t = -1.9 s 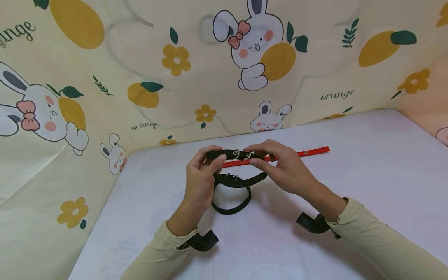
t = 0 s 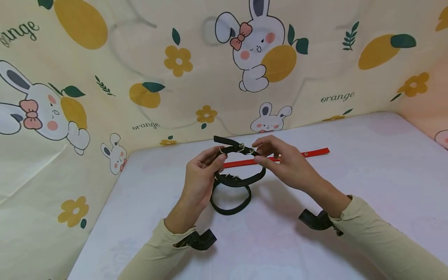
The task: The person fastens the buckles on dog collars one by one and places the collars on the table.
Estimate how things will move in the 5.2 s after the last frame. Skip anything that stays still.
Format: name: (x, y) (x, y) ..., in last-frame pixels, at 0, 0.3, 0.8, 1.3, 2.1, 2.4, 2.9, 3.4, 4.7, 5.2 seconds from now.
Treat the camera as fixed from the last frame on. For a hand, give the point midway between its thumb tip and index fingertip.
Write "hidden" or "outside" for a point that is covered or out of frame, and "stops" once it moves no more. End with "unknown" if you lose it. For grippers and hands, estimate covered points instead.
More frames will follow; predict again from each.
black dog collar: (241, 164) (242, 166) (244, 169) (246, 173) (245, 172) (245, 172) (243, 173) stops
left hand: (228, 151) (232, 154) (236, 157) (242, 161) stops
right hand: (258, 153) (257, 152) (254, 149) (248, 153) (248, 154) (248, 156) (251, 154) (252, 155) (250, 160) (249, 160)

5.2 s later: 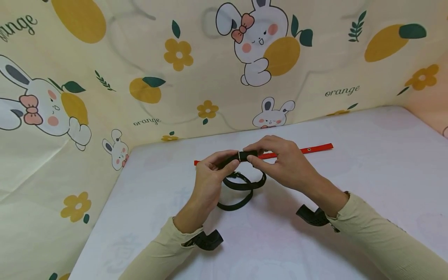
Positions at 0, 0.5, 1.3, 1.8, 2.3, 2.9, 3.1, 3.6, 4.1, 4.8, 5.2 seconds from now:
black dog collar: (244, 170) (244, 169) (245, 168) (245, 169) (245, 170) (244, 169) (243, 167) (240, 162) (239, 159) (236, 156) (238, 155)
left hand: (242, 156) (240, 155) (241, 155) (240, 155) (241, 156) (237, 153) (234, 151) (227, 147) (221, 143) (214, 141) (217, 140)
right hand: (251, 156) (253, 153) (253, 151) (253, 153) (249, 157) (251, 158) (251, 156) (254, 155) (257, 152) (260, 155) (263, 151)

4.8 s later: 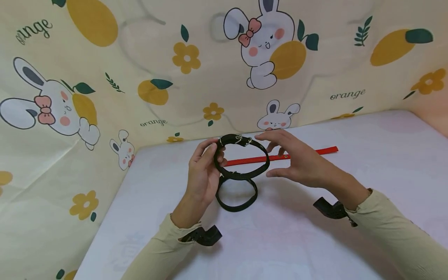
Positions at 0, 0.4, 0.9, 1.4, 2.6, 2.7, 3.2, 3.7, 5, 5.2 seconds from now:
black dog collar: (242, 157) (244, 156) (250, 147) (251, 147) (268, 160) (269, 162) (273, 174) (279, 182) (282, 186) (282, 186)
left hand: (220, 142) (224, 141) (235, 146) (235, 148) (254, 162) (255, 164) (260, 176) (267, 183) (271, 188) (268, 186)
right hand: (265, 157) (268, 153) (275, 141) (276, 141) (288, 158) (289, 161) (292, 172) (297, 178) (301, 185) (301, 183)

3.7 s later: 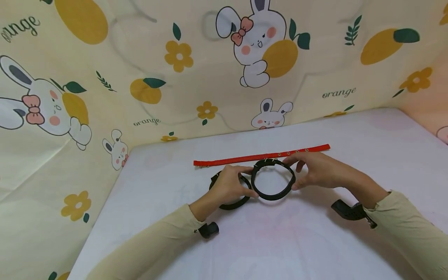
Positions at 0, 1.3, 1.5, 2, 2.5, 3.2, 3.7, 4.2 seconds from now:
left hand: (261, 181) (265, 186) (262, 184) (221, 155) (202, 160) (203, 165) (204, 164) (203, 160)
right hand: (290, 176) (294, 182) (294, 181) (300, 162) (312, 151) (325, 153) (323, 147) (320, 144)

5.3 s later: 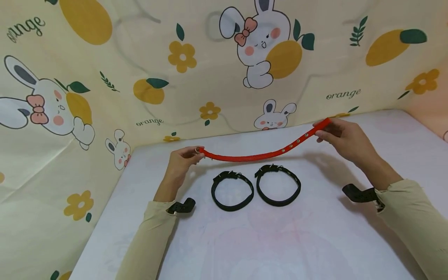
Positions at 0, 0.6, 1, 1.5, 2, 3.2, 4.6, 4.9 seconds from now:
red dog collar: (262, 157) (261, 153) (263, 159) (264, 169) (264, 170) (260, 179) (256, 179) (257, 183)
left hand: (207, 151) (204, 141) (208, 137) (216, 139) (222, 141) (241, 151) (247, 157) (247, 158)
right hand: (318, 130) (320, 122) (315, 115) (301, 112) (288, 124) (263, 154) (259, 161) (258, 163)

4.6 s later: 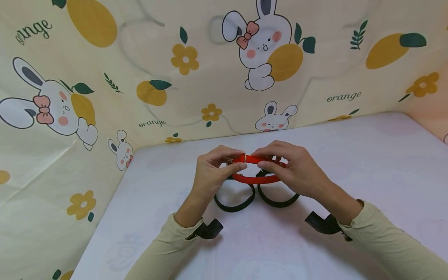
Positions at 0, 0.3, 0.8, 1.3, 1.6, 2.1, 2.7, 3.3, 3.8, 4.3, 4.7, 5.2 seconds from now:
red dog collar: (258, 180) (258, 184) (260, 188) (256, 181) (257, 183) (255, 179) (255, 181) (256, 184) (257, 184) (255, 188) (256, 190) (259, 186)
left hand: (248, 158) (249, 159) (250, 158) (243, 152) (246, 154) (240, 151) (244, 154) (246, 156) (249, 159) (250, 160) (251, 162) (248, 156)
right hand: (260, 162) (259, 164) (259, 162) (263, 159) (263, 160) (266, 157) (264, 160) (263, 161) (260, 163) (261, 162) (258, 166) (267, 156)

